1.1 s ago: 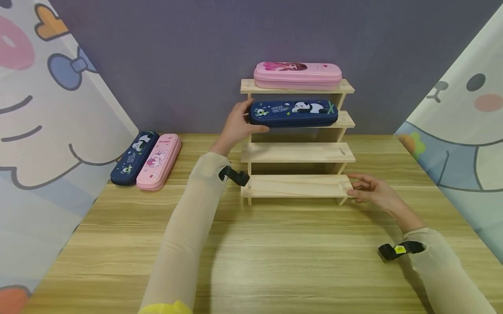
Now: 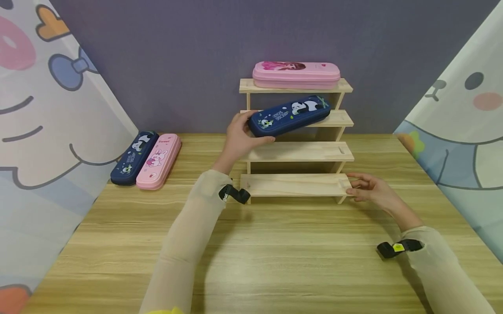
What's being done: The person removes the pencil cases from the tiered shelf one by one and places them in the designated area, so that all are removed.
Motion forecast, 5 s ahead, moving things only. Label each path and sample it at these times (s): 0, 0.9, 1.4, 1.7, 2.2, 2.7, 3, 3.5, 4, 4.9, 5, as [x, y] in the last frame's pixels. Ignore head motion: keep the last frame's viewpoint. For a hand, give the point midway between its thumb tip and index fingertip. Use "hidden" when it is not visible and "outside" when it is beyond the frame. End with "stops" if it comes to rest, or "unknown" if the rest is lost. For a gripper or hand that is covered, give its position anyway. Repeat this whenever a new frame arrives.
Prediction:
navy panda pencil case: [288, 116] [275, 124] [268, 129] [262, 132] [251, 136] [238, 137] [230, 137] [220, 138] [204, 135] [186, 136] [186, 137]
left hand: [266, 123] [253, 136] [245, 144] [240, 149] [228, 155] [214, 157] [206, 158] [196, 160] [182, 158] [167, 155] [166, 155]

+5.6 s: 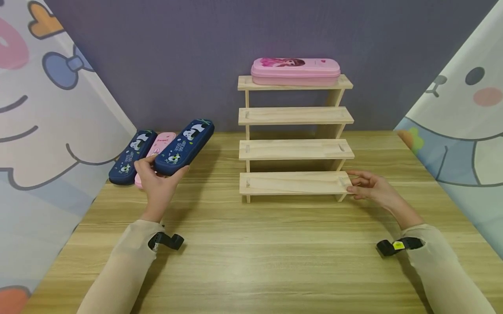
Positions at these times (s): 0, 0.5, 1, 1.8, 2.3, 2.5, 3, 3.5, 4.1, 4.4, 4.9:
navy panda pencil case: [185, 147] [179, 155] [175, 158] [179, 159] [182, 159] stops
left hand: [166, 161] [162, 166] [158, 168] [167, 172] [168, 177] [169, 178] [168, 178] [167, 174] [159, 150] [168, 135] [189, 112]

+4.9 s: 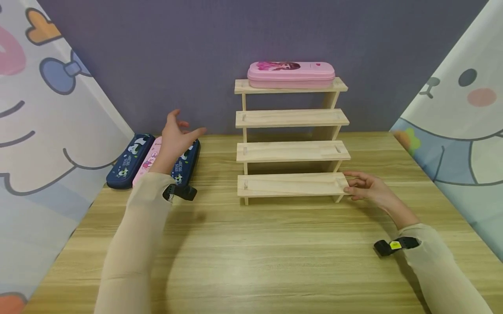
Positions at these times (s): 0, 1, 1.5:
left hand: [186, 116] [227, 84] [244, 73]

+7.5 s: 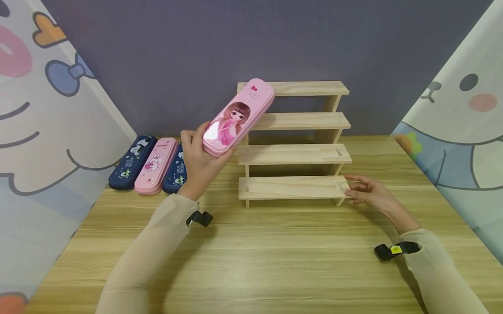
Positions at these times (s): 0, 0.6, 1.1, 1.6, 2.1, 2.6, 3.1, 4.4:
pink princess pencil case: [239, 118] [216, 123] [200, 131] [200, 140] [201, 154] [202, 160] [208, 160] [208, 162]
left hand: [219, 134] [196, 141] [181, 148] [180, 153] [185, 162] [187, 168] [194, 174] [202, 174]

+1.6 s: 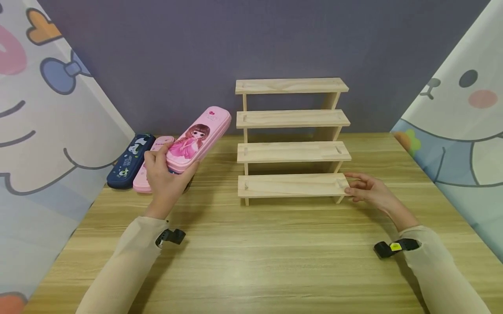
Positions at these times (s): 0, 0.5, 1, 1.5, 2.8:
pink princess pencil case: [199, 139] [200, 153] [200, 159] [206, 159] [207, 161]
left hand: [179, 152] [183, 161] [186, 167] [193, 173] [201, 173]

